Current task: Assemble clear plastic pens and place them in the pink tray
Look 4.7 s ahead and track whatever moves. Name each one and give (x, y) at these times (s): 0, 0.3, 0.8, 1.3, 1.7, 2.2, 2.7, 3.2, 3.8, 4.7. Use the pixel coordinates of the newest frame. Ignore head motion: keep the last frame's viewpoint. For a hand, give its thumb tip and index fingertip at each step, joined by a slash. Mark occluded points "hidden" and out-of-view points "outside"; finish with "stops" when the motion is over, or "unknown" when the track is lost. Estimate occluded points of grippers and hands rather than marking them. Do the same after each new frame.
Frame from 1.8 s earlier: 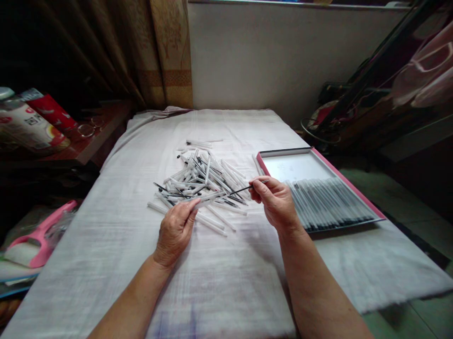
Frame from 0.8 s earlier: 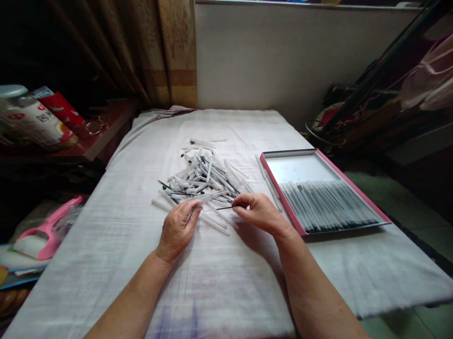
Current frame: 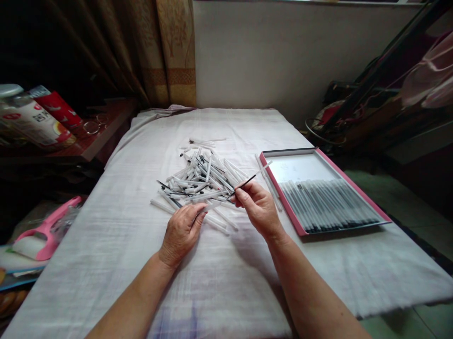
clear plastic pen barrel: (210, 206) (209, 207) (194, 202) (184, 196) (179, 195) (187, 193) (209, 201) (210, 203) stops
black ink refill: (248, 181) (238, 188) hidden hidden hidden hidden hidden hidden hidden hidden
left hand: (204, 214)/(207, 207) (204, 214)/(207, 207) (196, 210)/(200, 206) (182, 202)/(185, 197) (181, 200)/(182, 191) (185, 201)/(189, 192) (199, 212)/(206, 201) (202, 214)/(209, 202) (201, 214)/(209, 202) (202, 216)/(211, 205)
right hand: (234, 189)/(234, 191) (225, 198)/(223, 198) (230, 197)/(222, 191) (233, 200)/(227, 199) (205, 190)/(207, 194) (202, 188)/(202, 187) (225, 204)/(223, 203) (227, 200)/(226, 198) (223, 208)/(221, 204) (224, 208)/(220, 208)

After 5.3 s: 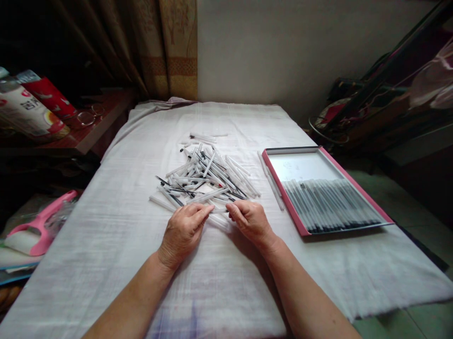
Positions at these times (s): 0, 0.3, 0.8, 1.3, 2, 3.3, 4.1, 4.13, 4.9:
clear plastic pen barrel: (214, 208) (213, 205) (212, 205) (212, 205) (212, 206) (180, 199) (157, 189) (157, 189) (159, 185)
left hand: (204, 217)/(216, 206) (203, 214)/(213, 203) (203, 215)/(213, 204) (203, 215)/(213, 205) (204, 216)/(213, 205) (183, 194)/(189, 196) (160, 186)/(167, 184) stops
right hand: (227, 205)/(230, 221) (226, 210)/(224, 206) (227, 210)/(224, 205) (228, 210)/(224, 205) (226, 210)/(225, 211) (222, 205)/(217, 208) (229, 195)/(227, 194) (229, 195)/(227, 194) (184, 179)/(184, 180)

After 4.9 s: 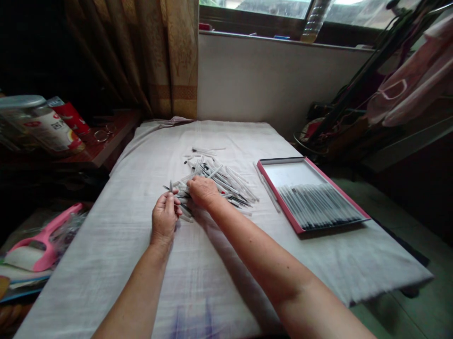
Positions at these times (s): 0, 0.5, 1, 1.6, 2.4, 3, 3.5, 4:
clear plastic pen barrel: (171, 192) (205, 203) (216, 209) (218, 211) (220, 215) (220, 218) (221, 215) (229, 209)
left hand: (175, 192)/(177, 192) (205, 208)/(206, 203) (212, 215)/(214, 209) (214, 216)/(217, 210) (215, 221)/(219, 216) (216, 223)/(218, 221) (217, 220)/(220, 215) (220, 220)/(222, 215)
right hand: (191, 188)/(190, 189) (230, 196)/(227, 191) (235, 204)/(229, 202) (233, 210)/(229, 208) (229, 216)/(223, 215) (228, 217)/(223, 219) (231, 211)/(227, 211) (244, 198)/(240, 199)

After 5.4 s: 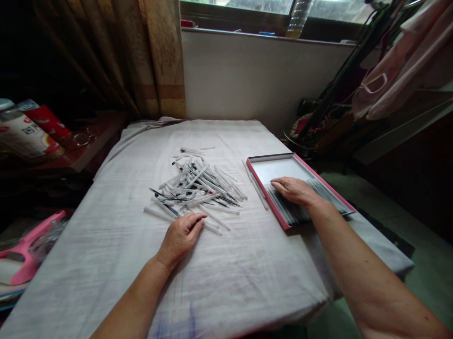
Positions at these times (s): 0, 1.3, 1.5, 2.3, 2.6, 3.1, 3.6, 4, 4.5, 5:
clear plastic pen barrel: hidden (206, 211) (206, 212) (196, 211) (197, 211) (199, 212) (200, 212) (204, 213) (207, 213) (194, 203)
black ink refill: hidden hidden hidden hidden hidden hidden (235, 202) (250, 182) (238, 189) hidden
left hand: (203, 221)/(207, 217) (200, 218)/(203, 208) (201, 219)/(202, 211) (196, 215)/(199, 209) (196, 216)/(199, 209) (198, 218)/(201, 210) (198, 218)/(201, 210) (201, 219)/(205, 213) (202, 220)/(206, 213) (195, 214)/(199, 209)
right hand: (272, 183)/(269, 184) (214, 210)/(211, 211) (220, 205)/(215, 207) (235, 201)/(237, 204) (241, 202)/(238, 203) (248, 202)/(244, 203) (244, 203)/(243, 205) (235, 192)/(236, 194) (220, 200)/(223, 200) (235, 194)/(229, 190)

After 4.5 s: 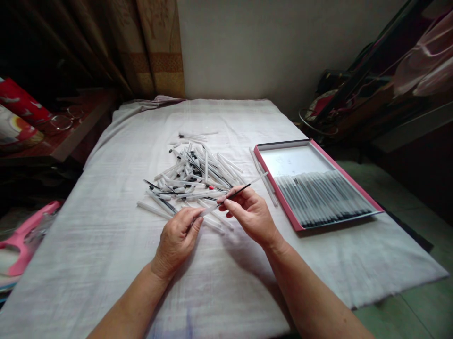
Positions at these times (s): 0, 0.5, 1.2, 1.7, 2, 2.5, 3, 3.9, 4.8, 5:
clear plastic pen barrel: (207, 211) (191, 201) (194, 206) (197, 213) (199, 214) (183, 201) (157, 198) (181, 199) (206, 211) (205, 211)
small black pen tip: hidden hidden hidden hidden hidden hidden hidden (216, 187) (219, 205) (219, 205)
left hand: (200, 219)/(206, 211) (192, 214)/(197, 206) (194, 214)/(195, 205) (199, 218)/(202, 208) (199, 219)/(204, 210) (184, 207)/(187, 205) (162, 196)/(165, 197) (183, 205)/(185, 199) (200, 220)/(205, 210) (200, 220)/(205, 211)
right hand: (223, 199)/(226, 198) (241, 190)/(233, 184) (229, 197)/(228, 197) (231, 196)/(223, 186) (229, 199)/(221, 196) (232, 195)/(227, 190) (215, 189)/(213, 190) (218, 190)/(214, 189) (220, 207)/(216, 204) (220, 207)/(216, 205)

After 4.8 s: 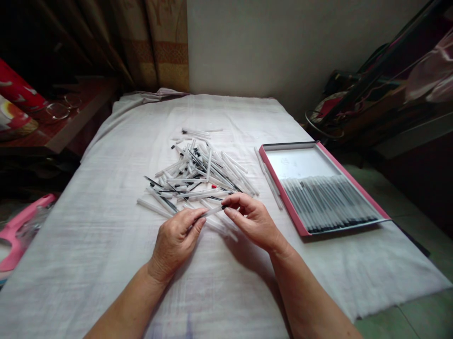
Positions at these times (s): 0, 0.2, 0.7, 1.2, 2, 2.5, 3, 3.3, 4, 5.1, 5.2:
clear plastic pen barrel: (210, 213) (209, 213) (209, 214) (209, 213) (210, 213) (209, 214) (209, 214) (209, 213) (210, 212) (204, 209) (203, 206)
left hand: (203, 221)/(209, 211) (203, 221)/(209, 212) (203, 221)/(210, 211) (203, 221)/(209, 211) (203, 221)/(208, 212) (203, 221)/(208, 212) (203, 221)/(209, 212) (203, 221)/(208, 213) (204, 220)/(204, 216) (197, 214)/(201, 204) (190, 211)/(191, 199)

